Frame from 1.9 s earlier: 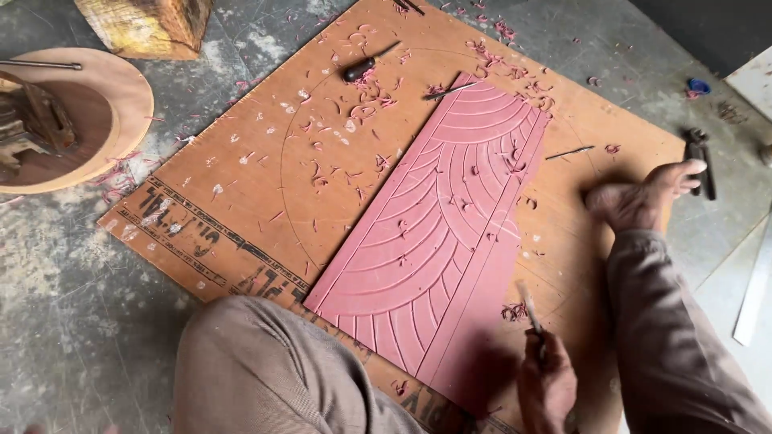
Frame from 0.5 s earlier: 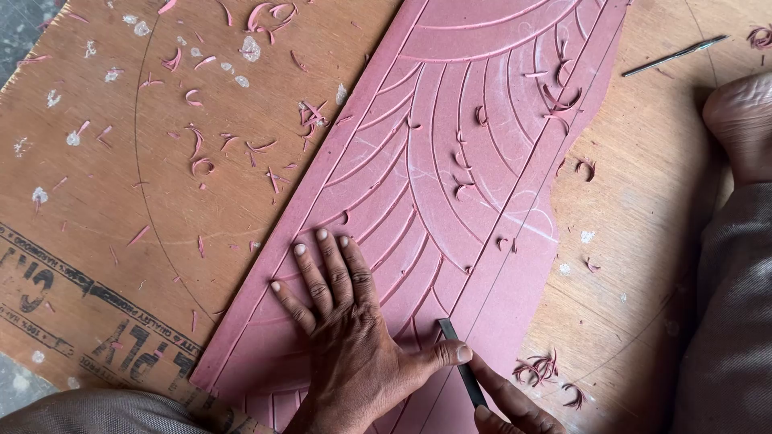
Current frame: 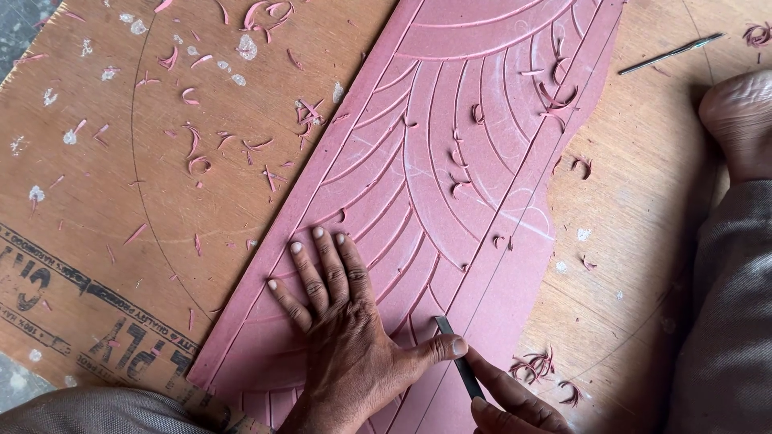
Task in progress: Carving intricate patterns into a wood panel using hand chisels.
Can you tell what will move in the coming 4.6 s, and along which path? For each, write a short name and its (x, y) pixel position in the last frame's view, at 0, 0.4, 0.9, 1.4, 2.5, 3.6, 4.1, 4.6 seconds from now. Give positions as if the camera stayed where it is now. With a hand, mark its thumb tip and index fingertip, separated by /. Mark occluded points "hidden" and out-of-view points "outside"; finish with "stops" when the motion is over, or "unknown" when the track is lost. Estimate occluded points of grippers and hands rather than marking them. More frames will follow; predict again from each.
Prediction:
flat chisel with dark handle: hidden hidden (463, 378) (465, 382) (453, 361) (452, 351) (420, 354) (367, 360)
left hand: (463, 345)/(332, 229) (460, 341)/(332, 228) (457, 333)/(335, 231) (457, 335)/(336, 233) (456, 321)/(337, 228) (452, 312)/(339, 224) (449, 388)/(432, 352) (392, 371)/(386, 366)

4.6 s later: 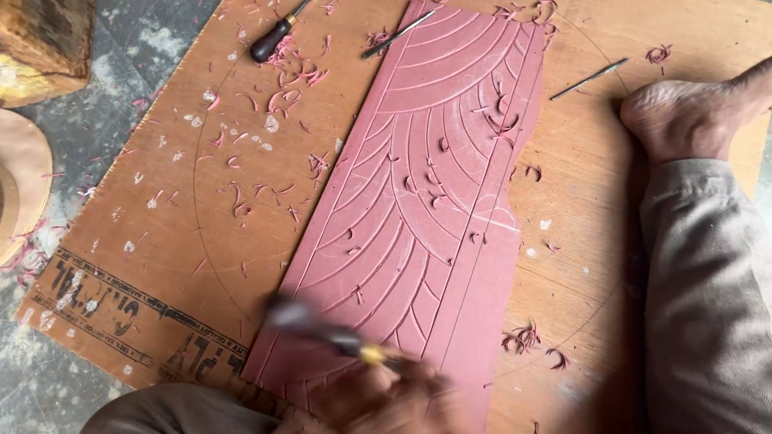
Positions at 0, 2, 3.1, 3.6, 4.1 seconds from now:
flat chisel with dark handle: (359, 348) (364, 324) (377, 355) (564, 394) hidden
left hand: (398, 386)/(393, 383) (377, 401)/(366, 363) (423, 320)/(413, 311) unknown
right hand: (405, 283)/(378, 283) (391, 300)/(380, 307) unknown

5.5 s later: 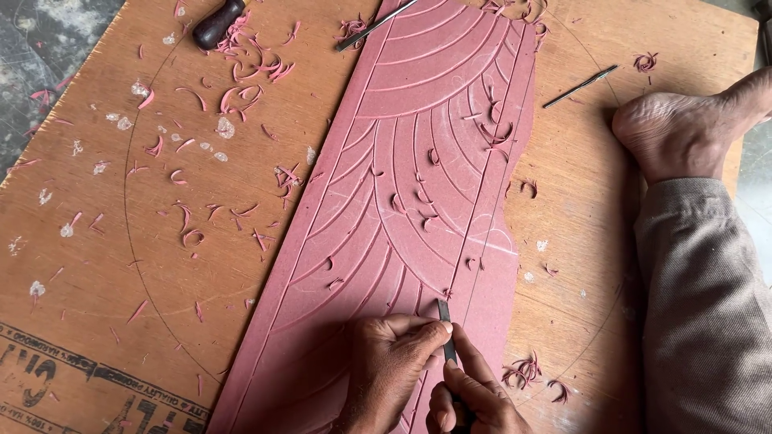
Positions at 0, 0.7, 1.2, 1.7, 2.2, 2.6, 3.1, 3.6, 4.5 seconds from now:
flat chisel with dark handle: (452, 365) (454, 366) (455, 363) (456, 370) (580, 355) (497, 370) (484, 357) (481, 347) (474, 348)
left hand: (445, 325)/(449, 333) (445, 323)/(451, 327) (443, 320)/(451, 327) (445, 314)/(454, 329) (446, 319)/(416, 285) (440, 316)/(298, 277) (460, 320)/(307, 278) (456, 316)/(310, 278) (451, 311)/(310, 276)
right hand: (455, 361)/(449, 334) (458, 357)/(451, 332) (460, 345)/(450, 323) (454, 328)/(444, 309) (593, 321)/(559, 273) (512, 381)/(487, 348) (492, 371)/(464, 341) (489, 351)/(463, 334) (485, 362)/(457, 331)

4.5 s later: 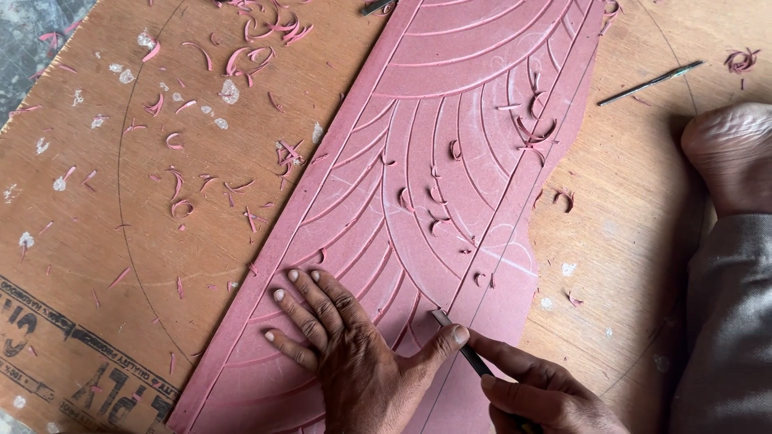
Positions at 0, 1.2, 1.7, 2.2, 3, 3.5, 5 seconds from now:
right hand: (493, 390)/(468, 345) (491, 388)/(467, 346) (492, 390)/(469, 346) (503, 389)/(481, 356) (496, 392)/(468, 346) (499, 380)/(479, 349) (484, 369)/(464, 340)

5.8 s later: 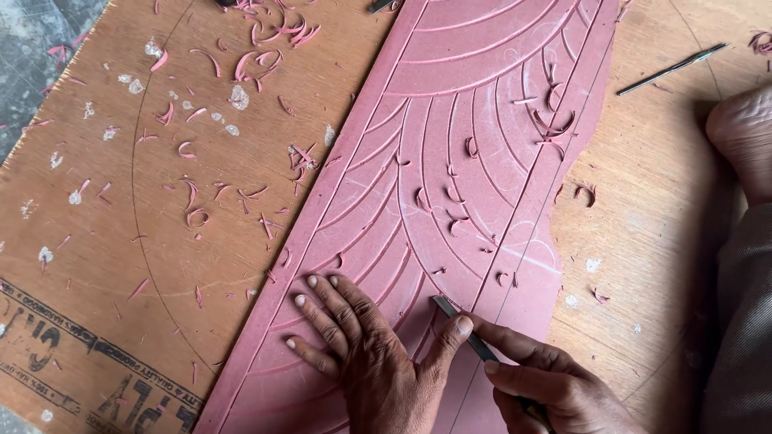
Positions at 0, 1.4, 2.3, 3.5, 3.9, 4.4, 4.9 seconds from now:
flat chisel with dark handle: (487, 357) (482, 347) (448, 316) (468, 330) (461, 325) (446, 323) (459, 330)
left hand: (468, 320)/(323, 272) (464, 312)/(327, 276) (425, 299)/(317, 278) (448, 296)/(291, 227) (442, 290)/(290, 226) (432, 281)/(295, 227) (444, 300)/(285, 218)
right hand: (495, 367)/(471, 334) (484, 355)/(465, 325) (457, 325)/(437, 278) (470, 337)/(445, 303) (464, 337)/(442, 300) (443, 323)/(431, 282) (458, 336)/(444, 302)

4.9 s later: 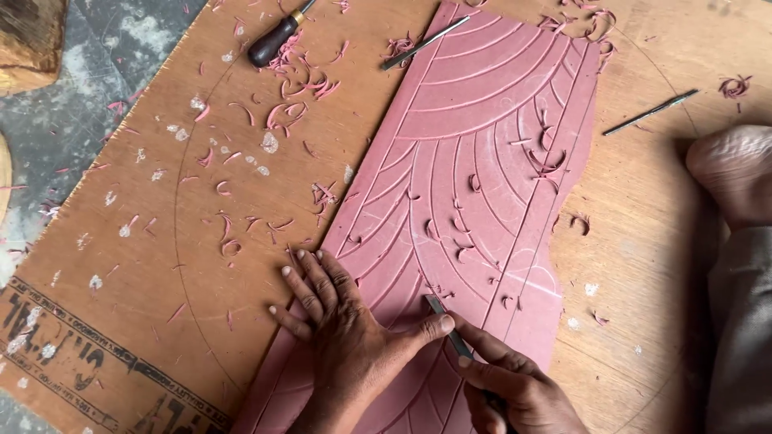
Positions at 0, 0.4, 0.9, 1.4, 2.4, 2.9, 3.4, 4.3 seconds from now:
flat chisel with dark handle: (467, 357) (470, 352) (462, 349) (465, 347) (465, 345) (461, 339) (460, 341) (454, 328)
left hand: (450, 324)/(308, 248) (450, 318)/(309, 248) (445, 311)/(309, 246) (447, 311)/(309, 244) (450, 311)/(309, 238) (448, 304)/(311, 241) (447, 305)/(311, 239) (439, 292)/(310, 239)
right hand: (466, 362)/(453, 331) (471, 359)/(451, 329) (468, 353)/(451, 322) (468, 353)/(449, 322) (471, 355)/(455, 324) (463, 344)/(447, 311) (464, 352)/(447, 317) (452, 332)/(439, 298)

